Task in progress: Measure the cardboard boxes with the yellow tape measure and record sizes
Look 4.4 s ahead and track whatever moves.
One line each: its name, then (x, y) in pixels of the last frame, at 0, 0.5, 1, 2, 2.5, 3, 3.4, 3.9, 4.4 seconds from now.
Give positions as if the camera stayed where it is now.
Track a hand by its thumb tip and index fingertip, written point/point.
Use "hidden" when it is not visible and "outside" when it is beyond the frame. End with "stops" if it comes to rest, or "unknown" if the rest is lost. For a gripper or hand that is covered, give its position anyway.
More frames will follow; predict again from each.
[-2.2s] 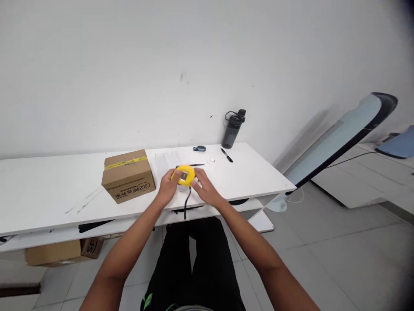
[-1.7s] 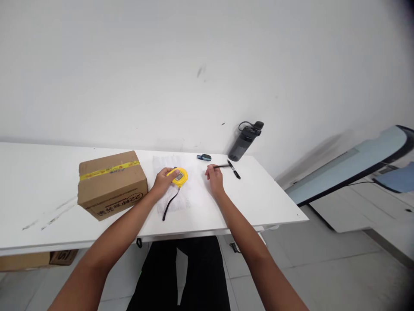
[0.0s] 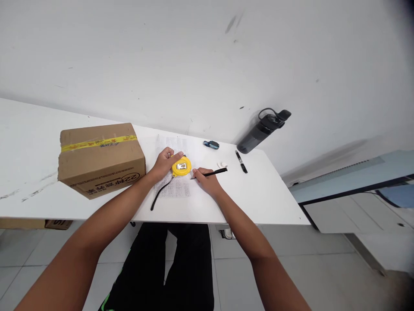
yellow tape measure: (182, 166) (182, 166) (182, 166) (182, 166) (182, 166) (180, 162) (172, 152) stops
thin black pen: (210, 174) (211, 174) (211, 172) (212, 173) (209, 174) (196, 161) (192, 163) (190, 164) (188, 164)
left hand: (183, 153)/(172, 157) (183, 153)/(172, 157) (184, 154)/(173, 157) (184, 153)/(173, 157) (184, 153)/(173, 156) (181, 148)/(171, 155) (166, 138)/(166, 146) stops
right hand: (193, 170)/(194, 180) (194, 170)/(195, 180) (195, 168)/(197, 179) (196, 169)/(198, 179) (201, 165)/(203, 161) (207, 163)/(204, 156) (206, 163)/(204, 158) (205, 163)/(201, 160) (203, 164)/(200, 161)

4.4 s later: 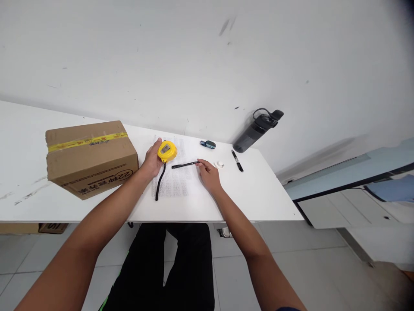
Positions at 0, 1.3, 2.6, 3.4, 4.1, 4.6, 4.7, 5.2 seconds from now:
yellow tape measure: (167, 151) (167, 150) (181, 248) (61, 141) (106, 149) (154, 160) (154, 161) (85, 146)
thin black pen: (185, 164) (165, 174) (168, 271) stops
left hand: (161, 137)/(162, 145) (158, 136)/(168, 144) outside/(145, 237) (68, 171)/(81, 154) (72, 163)/(76, 143) (65, 161)/(74, 141) (66, 160)/(74, 141) (67, 160)/(69, 141)
right hand: (200, 163)/(197, 160) (176, 189)/(176, 167) (162, 295)/(167, 233) (46, 150)/(60, 121) (99, 162)/(105, 134) (144, 173)/(151, 146) (146, 174)/(153, 147) (82, 157)/(99, 137)

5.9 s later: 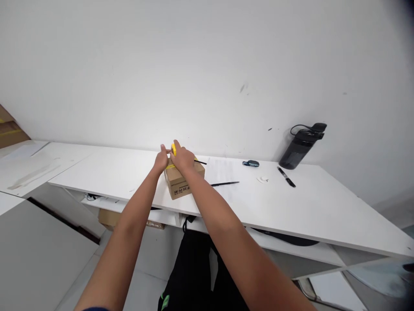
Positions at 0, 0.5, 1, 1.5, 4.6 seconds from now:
yellow tape measure: (173, 149) (175, 148) (182, 158) (187, 179) (183, 160)
left hand: (162, 144)/(171, 153) (172, 154)/(172, 158) (173, 154)/(172, 158) (174, 149)/(174, 158) (177, 153)/(173, 160)
right hand: (171, 152)/(175, 142) (172, 152)/(177, 143) (180, 163)/(184, 151) (185, 183)/(189, 167) (179, 165)/(186, 151)

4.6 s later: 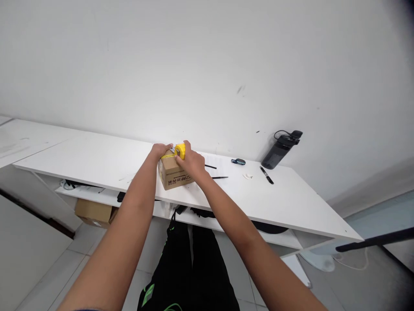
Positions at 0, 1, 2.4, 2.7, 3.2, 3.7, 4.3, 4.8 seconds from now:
yellow tape measure: (180, 150) hidden (162, 154) (181, 152) (195, 151) stops
left hand: (173, 144)/(168, 151) (168, 143)/(168, 150) (155, 165)/(147, 154) (155, 166)/(149, 154) (154, 165)/(149, 154) (154, 165)/(150, 154) (155, 166)/(150, 154) (153, 158)/(154, 156)

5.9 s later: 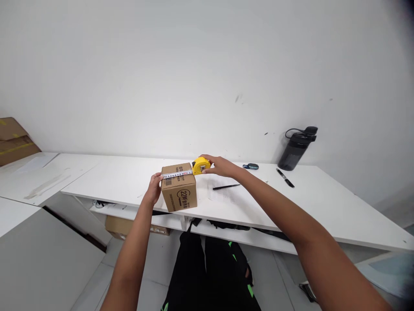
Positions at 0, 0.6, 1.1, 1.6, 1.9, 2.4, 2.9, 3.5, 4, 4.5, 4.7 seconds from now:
yellow tape measure: (201, 165) (200, 166) (201, 166) (200, 166) (179, 168) (180, 175) (221, 166) (214, 168) stops
thin black pen: (226, 187) (226, 187) (226, 187) (226, 187) (226, 187) (226, 187) (231, 179) (241, 174) (246, 180) stops
cardboard box with yellow tape: (179, 187) (179, 187) (179, 188) (178, 187) (179, 189) (175, 179) stops
left hand: (162, 175)/(160, 175) (162, 176)/(158, 175) (162, 175)/(159, 175) (162, 176)/(159, 175) (162, 176)/(160, 176) (149, 206)/(144, 191) (227, 166)/(219, 166) (220, 165)/(213, 170) stops
right hand: (204, 172)/(197, 161) (203, 173)/(198, 161) (203, 173)/(198, 162) (204, 172)/(198, 161) (181, 174)/(179, 162) (179, 185)/(183, 168) (241, 178)/(237, 173) (243, 172)/(243, 170) (236, 177)/(238, 178) (233, 180)/(238, 187) (233, 181)/(238, 187)

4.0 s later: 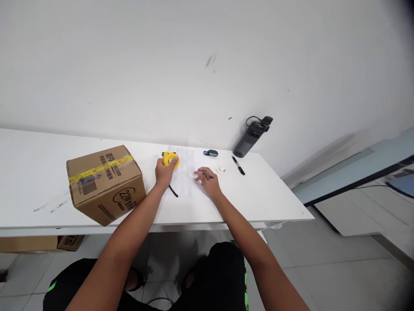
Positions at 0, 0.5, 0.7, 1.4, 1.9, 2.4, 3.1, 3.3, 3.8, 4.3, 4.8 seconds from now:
thin black pen: (208, 175) (210, 178) (209, 178) (209, 178) (209, 178) (209, 177) (210, 177) (210, 177) (209, 176) (216, 179) (205, 175)
left hand: (177, 157)/(169, 163) (178, 158)/(169, 163) (178, 157)/(169, 163) (177, 157)/(168, 162) (176, 156)/(164, 157) (176, 157)/(165, 150) (173, 156)/(164, 148) (174, 156)/(164, 148) stops
right hand: (197, 172)/(198, 172) (193, 175)/(198, 183) (193, 176)/(197, 183) (192, 177)/(196, 185) (194, 177)/(200, 184) (194, 177)/(201, 184) (195, 176)/(201, 184) (195, 176)/(203, 183) (196, 177)/(205, 182) (203, 168)/(199, 175) (210, 169)/(211, 161)

